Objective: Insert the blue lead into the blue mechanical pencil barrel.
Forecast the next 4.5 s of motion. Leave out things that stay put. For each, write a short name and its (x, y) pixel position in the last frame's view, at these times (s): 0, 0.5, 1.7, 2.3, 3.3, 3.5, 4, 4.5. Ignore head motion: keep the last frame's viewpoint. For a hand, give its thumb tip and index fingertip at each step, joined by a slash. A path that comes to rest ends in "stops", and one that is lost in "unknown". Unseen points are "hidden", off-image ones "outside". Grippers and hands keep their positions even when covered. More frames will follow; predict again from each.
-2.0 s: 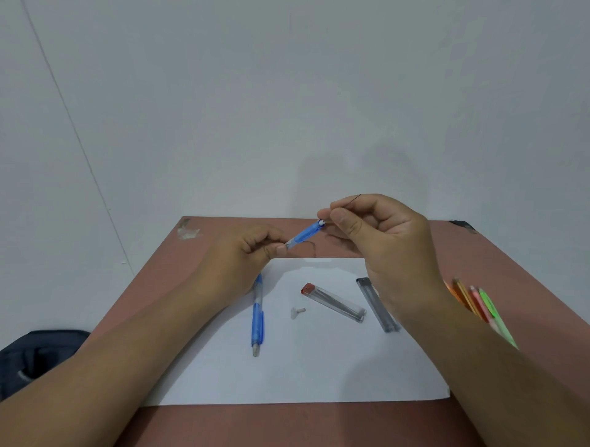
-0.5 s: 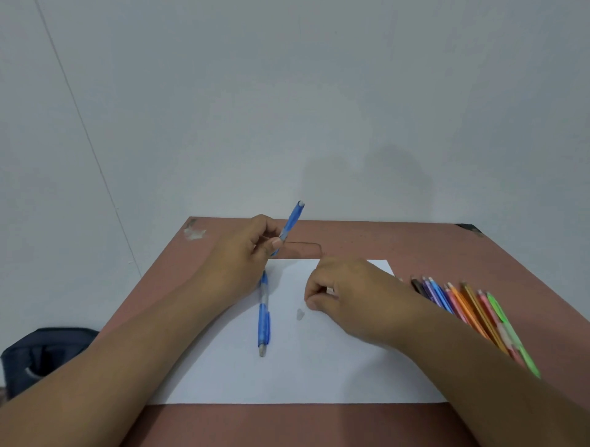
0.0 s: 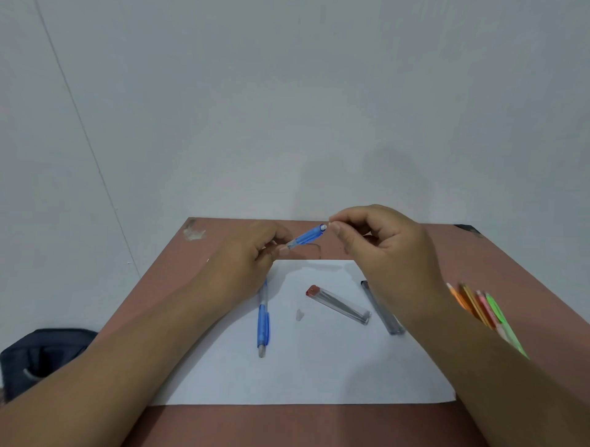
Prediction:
blue mechanical pencil: (295, 242) (293, 244) (278, 233) (286, 241) (314, 239) (349, 238) (398, 238) (402, 238)
small clear pencil cap: (299, 315) (299, 315) hidden (332, 226) hidden hidden hidden hidden
small white pencil eraser: (325, 226) (330, 232) (311, 220) (320, 230) hidden hidden hidden hidden
left hand: (282, 246)/(294, 247) (278, 246)/(289, 245) (265, 236)/(275, 235) (275, 242)/(283, 243) (299, 248)/(305, 248) (315, 246)/(327, 259) (322, 241)/(358, 280) (323, 244)/(360, 280)
right hand: (337, 226)/(332, 224) (341, 232)/(332, 234) (292, 314)/(292, 298) (336, 227)/(335, 221) (348, 212)/(332, 219) (388, 197)/(365, 210) (434, 199)/(431, 224) (441, 200)/(435, 225)

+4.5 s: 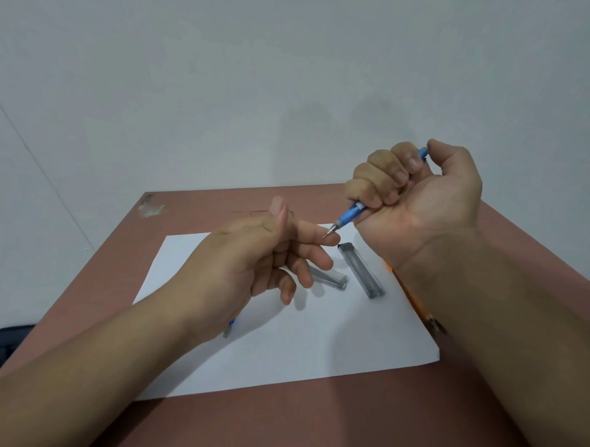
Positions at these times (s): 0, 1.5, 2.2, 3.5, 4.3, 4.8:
blue mechanical pencil: (378, 192) (377, 193) (330, 174) (507, 293) stops
blue mechanical pencil: (230, 325) (230, 325) (230, 325) (230, 325) (230, 325) (209, 229)
left hand: (283, 203)/(331, 243) (311, 244)/(330, 251) (274, 218)/(290, 232) (462, 297)/(445, 250) (159, 280)/(179, 263) (226, 261)/(242, 229)
right hand: (421, 143)/(414, 172) (417, 147)/(412, 174) (339, 150)/(319, 154) (510, 274)/(500, 276) (269, 281)/(206, 286) (250, 221)/(237, 222)

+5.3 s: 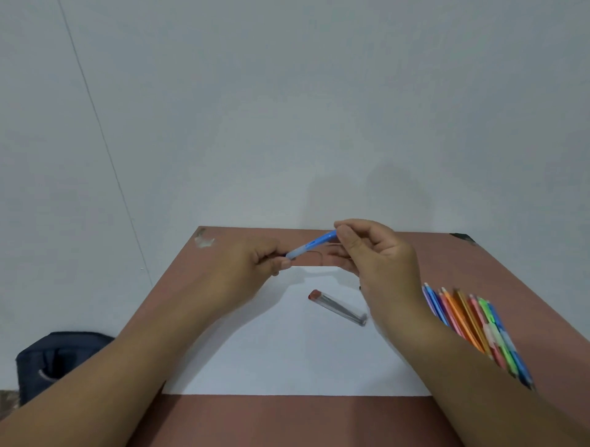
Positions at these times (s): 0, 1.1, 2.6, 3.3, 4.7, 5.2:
blue mechanical pencil: (302, 249) (277, 254) (301, 267) (301, 275) stops
clear lead case with red cap: (337, 307) (337, 307) (337, 307) (324, 296) (320, 246) (321, 248)
small white pencil eraser: hidden (310, 241) (340, 282) stops
left hand: (285, 261)/(290, 268) (260, 263)/(262, 268) (278, 267)/(287, 264) (286, 268)/(293, 257) (290, 250)/(304, 251) (287, 248)/(303, 250)
right hand: (346, 228)/(338, 225) (332, 264)/(325, 257) (346, 261)/(337, 269) (320, 296)/(335, 297) (342, 244)/(316, 217) (341, 245)/(311, 218)

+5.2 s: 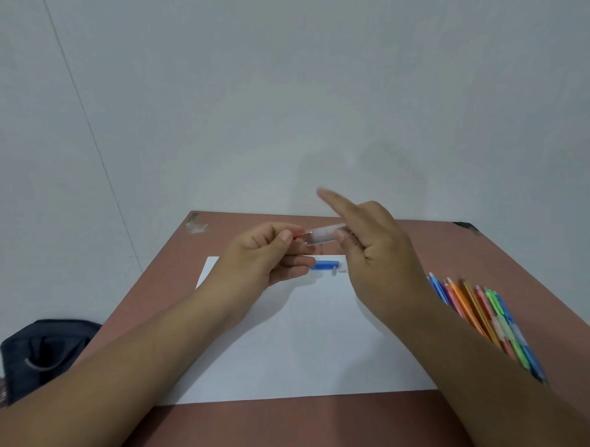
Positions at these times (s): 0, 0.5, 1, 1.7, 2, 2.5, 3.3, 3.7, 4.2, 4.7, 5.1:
blue mechanical pencil: (321, 265) (321, 265) (321, 265) (321, 265) (321, 265) (321, 265) (321, 265) (321, 265) (302, 264) (296, 240) (297, 242)
clear lead case with red cap: (324, 234) (326, 237) (327, 233) (336, 227) (347, 221) (342, 225) (310, 307) (304, 324) stops
thin pencil lead: hidden hidden hidden (298, 236) (290, 227) (278, 212) (304, 232) (318, 243) (338, 222) (369, 202) (360, 203)
left hand: (286, 234)/(303, 236) (280, 232)/(304, 242) (295, 249)/(301, 249) (275, 237)/(281, 243) (254, 225)/(259, 236) (249, 216)/(257, 224) (254, 218)/(259, 227) (294, 235)/(296, 242) (293, 261)/(296, 258) (281, 244)/(289, 245) (288, 244)/(299, 237)
right hand: (345, 232)/(314, 201) (346, 233)/(313, 208) (346, 229)/(324, 202) (354, 225)/(337, 198) (359, 216)/(350, 210) (340, 230)/(345, 217) (316, 297)/(296, 291) (321, 248)/(313, 238) (344, 233)/(336, 229) (351, 216)/(356, 208) (342, 221)/(344, 210)

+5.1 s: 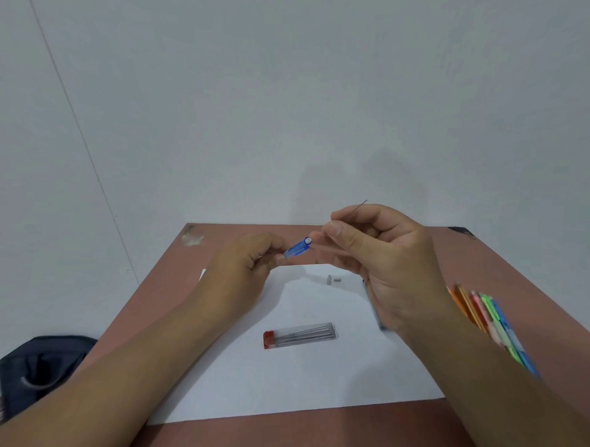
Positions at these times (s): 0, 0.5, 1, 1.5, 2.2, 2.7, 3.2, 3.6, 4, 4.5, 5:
blue mechanical pencil: (290, 253) (292, 254) (297, 253) (298, 252) (284, 235) (292, 249) (299, 249) (299, 252) (291, 251) (264, 236) (275, 245)
small white pencil eraser: (337, 280) (337, 280) (337, 280) (337, 280) (337, 280) (341, 224) (331, 229) (332, 232) (332, 247) (299, 220) (311, 233)
thin pencil lead: (348, 214) (344, 219) (339, 221) (327, 230) hidden hidden hidden hidden hidden hidden hidden
left hand: (281, 255)/(292, 247) (281, 256)/(291, 253) (283, 259)/(293, 256) (283, 258)/(292, 256) (280, 251)/(284, 252) (281, 261)/(290, 259) (287, 262)/(295, 257) (287, 263)/(295, 256) (279, 255)/(286, 254) (251, 241)/(256, 243) (262, 249)/(267, 255)
right hand: (332, 231)/(333, 221) (328, 231)/(334, 223) (330, 230)/(335, 221) (329, 232)/(331, 223) (342, 264)/(333, 267) (350, 225)/(343, 226) (344, 229)/(337, 228) (344, 232)/(336, 232) (340, 244)/(330, 245) (307, 273)/(314, 227) (335, 259)/(328, 262)

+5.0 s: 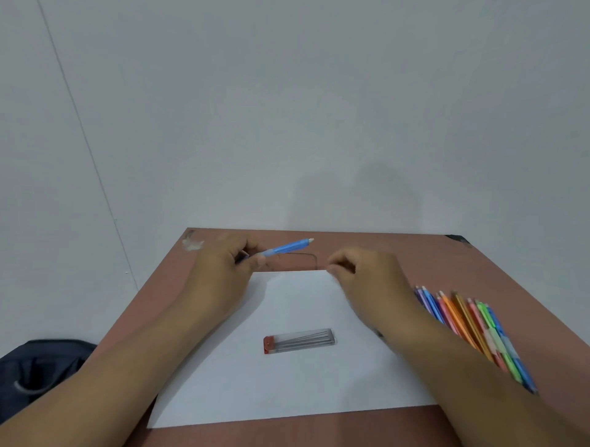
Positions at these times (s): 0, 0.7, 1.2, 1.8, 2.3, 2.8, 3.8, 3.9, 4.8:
blue mechanical pencil: (277, 251) (285, 255) (321, 264) (380, 257) (382, 256) (383, 255) (382, 255) (382, 255) (349, 245)
small clear pencil cap: hidden (327, 248) hidden hidden (428, 225) (429, 224) hidden hidden hidden
left hand: (263, 255)/(269, 260) (271, 259)/(281, 261) (310, 277)/(321, 273) (301, 248)/(340, 293) (300, 250)/(338, 295) (301, 249)/(339, 293) (317, 288)/(338, 292) (321, 292)/(338, 293) (302, 276)/(313, 285)
right hand: (335, 265)/(327, 269) (333, 245)/(329, 242) (348, 223)/(324, 245) (417, 221)/(415, 243) (419, 220)/(415, 244) (420, 219)/(416, 243) (417, 220)/(414, 243) (416, 222)/(415, 244) (390, 206)/(361, 223)

